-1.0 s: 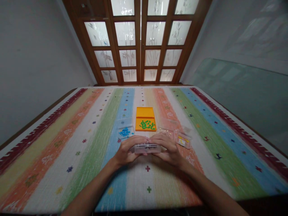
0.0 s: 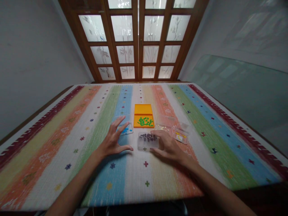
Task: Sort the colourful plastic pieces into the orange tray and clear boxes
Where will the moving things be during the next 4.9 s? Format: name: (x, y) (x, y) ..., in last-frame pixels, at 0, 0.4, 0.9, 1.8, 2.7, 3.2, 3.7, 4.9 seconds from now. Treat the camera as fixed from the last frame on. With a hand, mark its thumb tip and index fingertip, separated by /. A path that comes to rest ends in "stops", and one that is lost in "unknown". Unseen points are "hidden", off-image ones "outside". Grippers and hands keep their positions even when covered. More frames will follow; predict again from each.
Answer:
clear box of dark purple pieces: (148, 142) (147, 142) (146, 145) (146, 150) stops
clear box of blue pieces: (126, 128) (126, 128) (123, 129) (143, 133) (143, 137) (146, 140) (146, 143) (148, 149)
left hand: (133, 149)/(129, 123) (125, 142)/(114, 115) (121, 135)/(116, 117) (136, 136)/(137, 125) (136, 139)/(141, 134) (140, 148)/(144, 131) (139, 153)/(142, 134) (140, 146)/(138, 123)
right hand: (153, 149)/(150, 134) (151, 150)/(149, 135) (150, 152)/(148, 138) (148, 143)/(151, 122) (147, 144)/(143, 132) (152, 147)/(149, 134) (150, 152)/(147, 136) (171, 115)/(173, 110)

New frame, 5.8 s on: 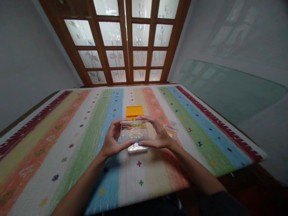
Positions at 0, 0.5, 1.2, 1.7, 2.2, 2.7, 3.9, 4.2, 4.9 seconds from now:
clear box of cream pieces: (134, 131) (135, 133) (137, 137) (138, 143) (137, 143) (138, 146) stops
small clear box of yellow pieces: (171, 133) (171, 133) (171, 133) (171, 133) (171, 133) (171, 133) (141, 137) (138, 133) (136, 135)
left hand: (135, 142)/(127, 122) (136, 140)/(128, 129) (136, 146)/(131, 131) (134, 151)/(136, 132) (134, 152)/(133, 129) (130, 148)/(125, 123) (139, 148)/(132, 122) (137, 144)/(131, 124) (134, 140)/(131, 132)
right hand: (140, 145)/(141, 119) (139, 140)/(138, 130) (142, 144)/(137, 132) (143, 150)/(137, 136) (147, 147)/(147, 129) (176, 128)/(176, 128) (146, 128)/(146, 131) (143, 145)/(139, 124) (139, 142)/(134, 130)

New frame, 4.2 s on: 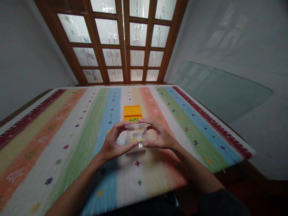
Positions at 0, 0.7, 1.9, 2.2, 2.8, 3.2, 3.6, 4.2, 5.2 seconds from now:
small clear box of yellow pieces: (137, 133) (135, 135) (135, 141) stops
orange hinged case of green pieces: (133, 116) (133, 116) (133, 116) (133, 116) (133, 116) (132, 116) (129, 107) (135, 116) (130, 117)
left hand: (136, 143)/(130, 124) (133, 140)/(130, 132) (132, 147)/(131, 128) (130, 147)/(128, 124) (128, 133)/(123, 114) (131, 130)/(125, 111) (127, 130)/(115, 109) (131, 151)/(114, 122) (127, 149)/(117, 118)
right hand: (142, 145)/(138, 124) (138, 142)/(133, 130) (141, 147)/(138, 131) (144, 142)/(143, 123) (142, 131)/(142, 114) (141, 129)/(141, 113) (146, 121)/(146, 108) (152, 112)/(148, 112) (148, 109)/(141, 105)

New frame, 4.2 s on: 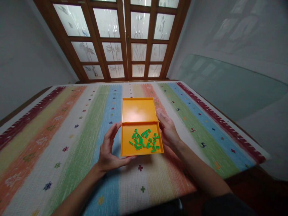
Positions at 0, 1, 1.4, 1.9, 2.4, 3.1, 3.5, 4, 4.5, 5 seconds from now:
clear box of dark purple pieces: (139, 155) (139, 155) (139, 155) (139, 155) (139, 155) (139, 155) (139, 155) (139, 155) (139, 153) (133, 130)
clear box of blue pieces: (139, 153) (139, 153) (139, 153) (139, 153) (139, 153) (139, 153) (139, 153) (139, 153) (138, 149) (133, 127)
clear box of cream pieces: (138, 149) (138, 149) (138, 149) (138, 149) (138, 149) (138, 149) (138, 149) (138, 149) (138, 145) (132, 123)
small clear box of yellow pieces: (138, 145) (138, 145) (138, 145) (138, 145) (138, 145) (138, 145) (138, 145) (138, 145) (138, 140) (132, 117)
orange hinged case of green pieces: hidden hidden hidden hidden hidden (130, 129) (131, 135) stops
left hand: (134, 156)/(115, 125) (129, 157)/(118, 121) (125, 147)/(114, 119) (122, 139)/(107, 116) (121, 121)/(117, 110) (127, 128)/(125, 127) (122, 128)/(122, 127) (130, 162)/(128, 133) (129, 154)/(127, 130) (126, 132)/(123, 113)
right hand: (157, 113)/(152, 113) (152, 111)/(145, 106) (149, 111)/(141, 113) (145, 113)/(140, 106) (141, 118)/(141, 106) (140, 123)/(142, 123) (144, 123)/(144, 122) (149, 161)/(144, 128) (146, 152)/(142, 126) (141, 131)/(139, 108)

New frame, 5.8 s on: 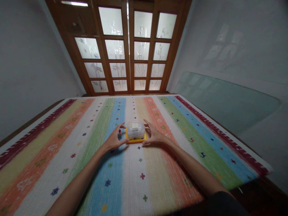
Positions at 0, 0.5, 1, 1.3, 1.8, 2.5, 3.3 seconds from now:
clear box of dark purple pieces: (136, 137) (136, 137) (148, 129) (158, 124) (165, 122) stops
clear box of blue pieces: (136, 134) (136, 134) (149, 127) (159, 122) (166, 120) stops
clear box of cream pieces: (135, 131) (135, 131) (150, 123) (159, 119) (167, 117) stops
small clear box of yellow pieces: (135, 127) (135, 127) (150, 119) (160, 115) (168, 113) stops
orange hinged case of green pieces: (136, 139) (136, 138) (148, 131) (157, 126) (164, 124) stops
left hand: (127, 139)/(125, 126) (125, 150)/(122, 158) (125, 150)/(121, 158) (125, 150)/(121, 158) (125, 150)/(120, 158) (125, 144)/(121, 151) (133, 152)/(134, 139)
right hand: (143, 145)/(142, 120) (143, 145)/(143, 121) (152, 137)/(155, 121) (160, 133)/(166, 118) (166, 130)/(172, 118) (173, 126)/(175, 119) (143, 154)/(141, 139)

